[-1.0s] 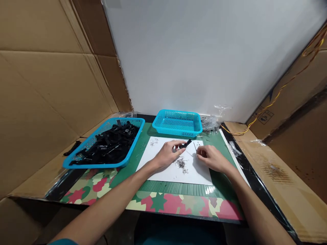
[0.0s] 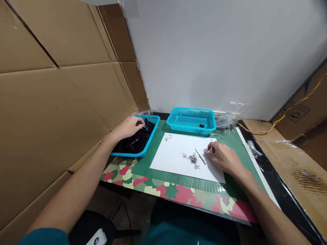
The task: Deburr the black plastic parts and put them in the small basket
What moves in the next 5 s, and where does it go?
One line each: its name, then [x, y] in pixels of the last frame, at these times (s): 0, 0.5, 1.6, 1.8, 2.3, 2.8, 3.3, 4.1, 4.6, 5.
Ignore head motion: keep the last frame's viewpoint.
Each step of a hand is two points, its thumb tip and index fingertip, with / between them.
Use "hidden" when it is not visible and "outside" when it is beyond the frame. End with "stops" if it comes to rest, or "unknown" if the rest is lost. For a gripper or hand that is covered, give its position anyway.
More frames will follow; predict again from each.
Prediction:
black plastic part: hidden [138, 143] [185, 127] [196, 130] [195, 135] [196, 136] [197, 139] [197, 138] stops
thin metal deburring tool: [200, 157] [200, 157] [202, 149] [203, 149] stops
left hand: [146, 125]/[145, 127] [145, 145]/[143, 145] [185, 130]/[185, 128] [195, 136]/[197, 136] [195, 141]/[197, 142] [195, 141]/[199, 142] [198, 143]/[198, 146] [198, 143]/[198, 146] stops
right hand: [207, 151]/[209, 152] [208, 150]/[208, 153] [203, 154]/[200, 159] [203, 152]/[202, 155] [204, 153]/[203, 157] [202, 146]/[200, 144] [197, 146]/[198, 144] [197, 146]/[200, 141] [197, 144]/[196, 145] [197, 143]/[198, 144]

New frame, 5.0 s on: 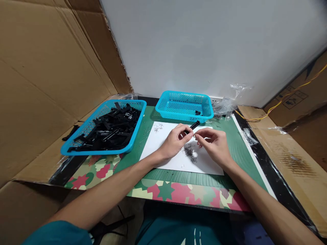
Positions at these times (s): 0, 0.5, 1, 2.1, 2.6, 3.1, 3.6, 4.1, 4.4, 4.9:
black plastic part: [192, 127] [196, 129] [199, 131] [195, 134] [192, 136] [192, 139] [190, 139] [190, 138] [192, 139] [184, 125]
thin metal deburring tool: [201, 140] [204, 141] [204, 144] [202, 137] [200, 142] [202, 124] [194, 132] [195, 132] [201, 125] [201, 131]
left hand: [195, 133]/[194, 136] [197, 139]/[193, 124] [198, 139]/[201, 129] [194, 138]/[194, 134] [189, 138]/[189, 135] [192, 142]/[193, 140] [193, 141]/[192, 141] [194, 140]/[192, 141] [194, 141]/[193, 140] [185, 127]/[183, 126]
right hand: [195, 135]/[194, 137] [201, 137]/[201, 144] [201, 140]/[199, 147] [203, 135]/[199, 137] [208, 144]/[210, 149] [199, 134]/[200, 135] [193, 136]/[193, 138] [193, 137]/[193, 140] [196, 133]/[198, 134] [204, 130]/[202, 132]

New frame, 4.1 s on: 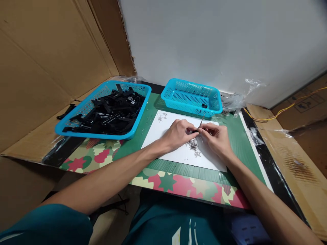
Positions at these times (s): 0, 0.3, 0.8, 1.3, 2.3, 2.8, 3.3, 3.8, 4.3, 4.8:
black plastic part: [195, 131] [197, 131] [191, 116] [188, 115] [194, 116] [195, 116] [194, 116] [196, 118] [201, 117] [203, 120]
thin metal deburring tool: [201, 125] [209, 118] [207, 125] [195, 127] [210, 124] [209, 126] [211, 125] [209, 128] [211, 134] [208, 139]
left hand: [199, 133]/[197, 135] [198, 134]/[198, 133] [192, 118]/[189, 117] [190, 119]/[192, 121] [195, 124]/[198, 126] [197, 122]/[196, 127] [198, 122]/[196, 126] [199, 125]/[197, 128] [203, 129]/[201, 114] [203, 131]/[203, 116]
right hand: [199, 130]/[198, 133] [203, 126]/[204, 127] [211, 124]/[208, 126] [199, 129]/[198, 129] [204, 124]/[203, 126] [199, 125]/[197, 125] [203, 122]/[200, 122] [201, 126]/[198, 128] [205, 126]/[202, 130] [203, 131]/[203, 137]

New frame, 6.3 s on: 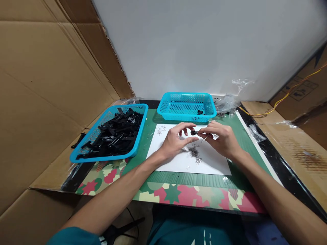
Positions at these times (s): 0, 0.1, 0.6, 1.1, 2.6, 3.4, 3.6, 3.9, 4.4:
black plastic part: [199, 133] [199, 134] [190, 136] [193, 137] stops
thin metal deburring tool: [205, 138] [204, 139] [198, 139] [201, 139] [196, 135] [195, 133] [196, 134] [195, 135] [198, 136]
left hand: [199, 138]/[197, 127] [197, 137]/[196, 131] [192, 138]/[192, 135] [193, 139]/[192, 136] [194, 141]/[194, 139] stops
right hand: [201, 133]/[199, 137] [200, 133]/[199, 137] [201, 136]/[192, 137] [198, 141]/[203, 141] [193, 133]/[198, 137] [195, 138]/[197, 142] [197, 139]/[198, 142] stops

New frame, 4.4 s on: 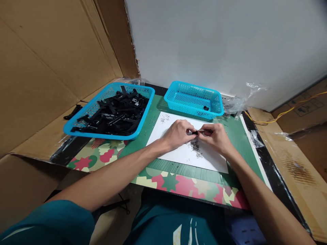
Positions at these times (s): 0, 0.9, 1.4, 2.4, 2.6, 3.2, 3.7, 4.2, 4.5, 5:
black plastic part: [197, 132] [199, 132] [197, 132] [196, 133] [196, 133] [196, 132] [193, 131] [193, 130] [200, 125] [194, 116]
thin metal deburring tool: [202, 131] [213, 125] [209, 122] [205, 121] [206, 121] [204, 123] [205, 124] [203, 125] [224, 116] [203, 135]
left hand: [194, 135]/[196, 134] [198, 135]/[198, 134] [198, 135]/[198, 134] [198, 136]/[197, 136] [198, 136]/[197, 136] [199, 135]/[198, 136] [197, 134]/[191, 137] [197, 134]/[195, 136] [196, 127]/[196, 125] [194, 121]/[191, 117]
right hand: [201, 135]/[202, 138] [210, 123]/[205, 123] [204, 124]/[204, 124] [198, 128]/[201, 132] [198, 128]/[201, 134] [200, 130]/[200, 135] [200, 127]/[200, 134] [199, 129]/[198, 135] [219, 120]/[214, 120] [206, 138]/[205, 137]

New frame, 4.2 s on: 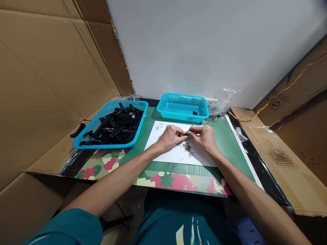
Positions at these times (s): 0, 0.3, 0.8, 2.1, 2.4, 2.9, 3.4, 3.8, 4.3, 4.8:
black plastic part: [183, 134] [189, 129] [183, 122] [189, 126] [189, 126] [189, 126] [188, 127] [188, 127] [189, 127] [190, 125]
thin metal deburring tool: [191, 128] [207, 118] [194, 136] [193, 138] stops
left hand: [188, 137]/[186, 139] [186, 131]/[185, 129] [183, 126]/[180, 123] [186, 131]/[188, 132] [186, 132]/[191, 134] [185, 133]/[191, 133] [184, 134]/[191, 135] [185, 132]/[191, 133] [191, 133]/[191, 136] [190, 131]/[190, 134]
right hand: [187, 132]/[188, 137] [202, 122]/[200, 123] [196, 139]/[195, 139] [213, 130]/[213, 131] [214, 131]/[214, 133] [213, 131]/[213, 132] [212, 131]/[212, 133] [208, 124]/[211, 129] [190, 133]/[193, 129] [192, 129]/[192, 134]

